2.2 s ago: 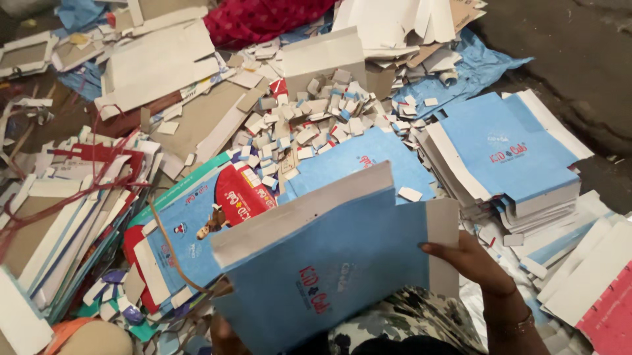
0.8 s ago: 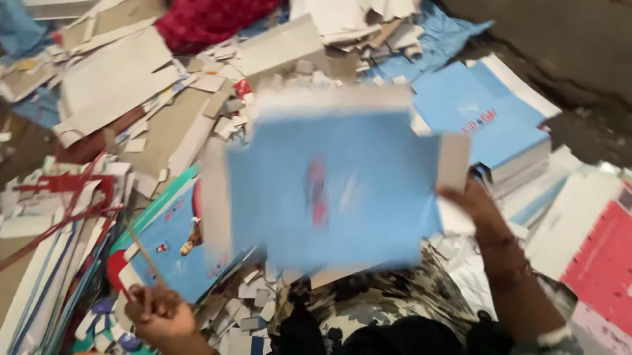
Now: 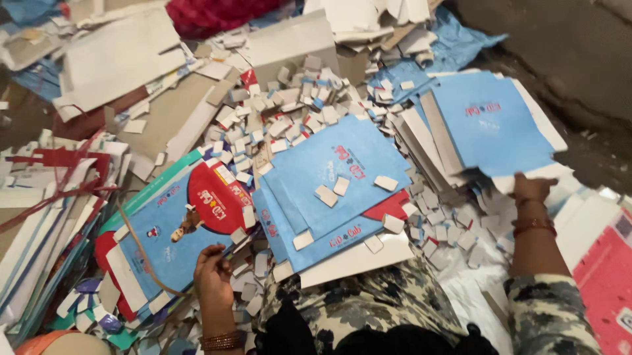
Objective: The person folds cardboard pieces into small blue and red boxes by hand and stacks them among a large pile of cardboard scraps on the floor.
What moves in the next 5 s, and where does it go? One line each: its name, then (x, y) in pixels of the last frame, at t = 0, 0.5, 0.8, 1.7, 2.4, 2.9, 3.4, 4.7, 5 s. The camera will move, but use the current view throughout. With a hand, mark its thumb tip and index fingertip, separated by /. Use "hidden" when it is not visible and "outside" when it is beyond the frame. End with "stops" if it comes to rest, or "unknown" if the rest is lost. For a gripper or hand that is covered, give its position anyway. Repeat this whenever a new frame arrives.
blue unfolded cardboard box blank with white flaps: (491, 124) (492, 126) (480, 125) (471, 129) stops
blue flattened Kid Cub cardboard box: (338, 175) (338, 175) (338, 175) (338, 175) (338, 175) (338, 175) (335, 171) (154, 180) (264, 185)
left hand: (217, 253)/(217, 248) (224, 254)/(225, 249) (222, 255)/(225, 250) (363, 259)/(377, 239) (298, 206)/(270, 190) (322, 211)/(281, 192) (309, 204)/(285, 194) (204, 247)/(193, 231) (264, 254)/(259, 230)
right hand: (515, 162)/(568, 164) (456, 162)/(448, 139) (450, 159)/(443, 140) (352, 278)/(331, 244) (399, 292)/(379, 288) (336, 225)/(331, 202) (327, 231)/(325, 206) (375, 216)/(378, 199) (371, 205)/(359, 190)

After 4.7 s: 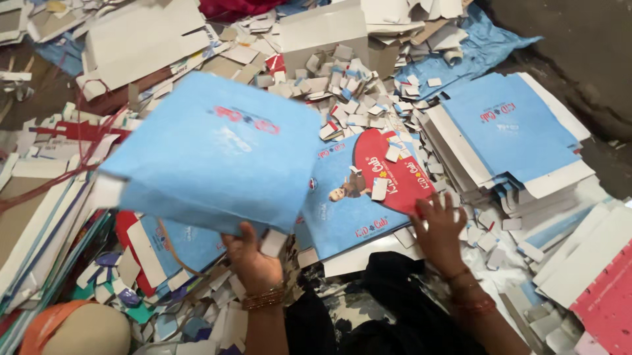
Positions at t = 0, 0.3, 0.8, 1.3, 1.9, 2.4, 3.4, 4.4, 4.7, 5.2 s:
blue flattened Kid Cub cardboard box: (219, 150) (311, 168) (289, 167) (352, 188) (248, 237) (281, 222) (318, 199) (285, 211) (274, 214) (248, 195)
left hand: (245, 224)/(234, 209) (299, 237)/(295, 215) (347, 236)/(340, 219) (335, 256)/(361, 251) (331, 248)/(333, 251) (334, 255)/(352, 268) (354, 225)/(362, 241) (353, 233)/(350, 233) (348, 230)/(350, 244) (340, 235)/(334, 234)
right hand: (405, 217)/(410, 201) (406, 203)/(394, 188) (354, 251)/(354, 230) (364, 245)/(358, 252) (353, 283)/(344, 269) (379, 210)/(370, 193) (360, 236)/(356, 234) (358, 249)/(365, 253) (353, 258)/(353, 257) (430, 216)/(428, 229)

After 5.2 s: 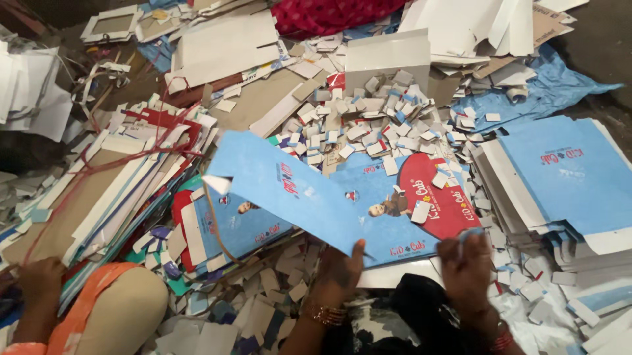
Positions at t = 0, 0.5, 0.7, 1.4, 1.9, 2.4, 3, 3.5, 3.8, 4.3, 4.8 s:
blue flattened Kid Cub cardboard box: (286, 192) (333, 185) (357, 222) (331, 189) (337, 196) (341, 194) (337, 192) (338, 181) (363, 193) (298, 213) (298, 202)
left hand: (366, 245)/(360, 244) (285, 249)/(283, 250) (279, 242)/(277, 238) (369, 248)/(367, 248) (379, 257)/(382, 259) (353, 254)/(362, 259) (370, 251)/(370, 255) (370, 247)/(369, 259) (384, 261)/(379, 262) (383, 267)/(379, 261) (376, 266)/(372, 270)
right hand: (462, 239)/(459, 252) (445, 253)/(413, 209) (434, 236)/(405, 227) (395, 250)/(396, 236) (385, 270)/(389, 261) (378, 295)/(388, 263) (397, 260)/(394, 255) (422, 300)/(417, 267) (427, 310)/(418, 286) (385, 266)/(382, 251) (378, 269)/(374, 267)

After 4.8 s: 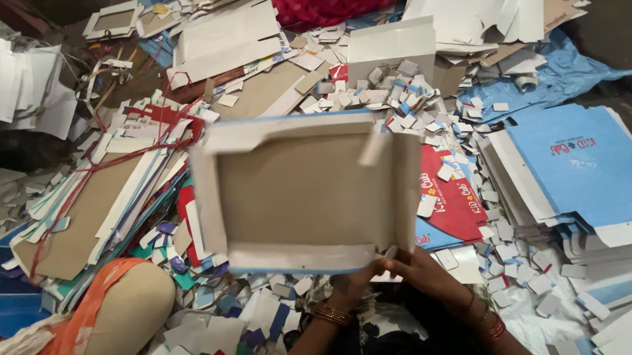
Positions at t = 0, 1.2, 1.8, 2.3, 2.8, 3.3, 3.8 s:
blue flattened Kid Cub cardboard box: (304, 194) (286, 226) (331, 206) (310, 202) (324, 226) (218, 225) (359, 227)
left hand: (382, 259)/(378, 262) (334, 237)/(340, 248) (330, 249)/(338, 243) (385, 255)/(388, 262) (372, 255)/(374, 255) (334, 236)/(337, 237) (306, 305)/(315, 295)
right hand: (384, 262)/(380, 259) (402, 259)/(403, 241) (403, 258)/(391, 244) (420, 236)/(416, 228) (396, 282)/(388, 258) (403, 269)/(395, 265) (414, 203)/(400, 186)

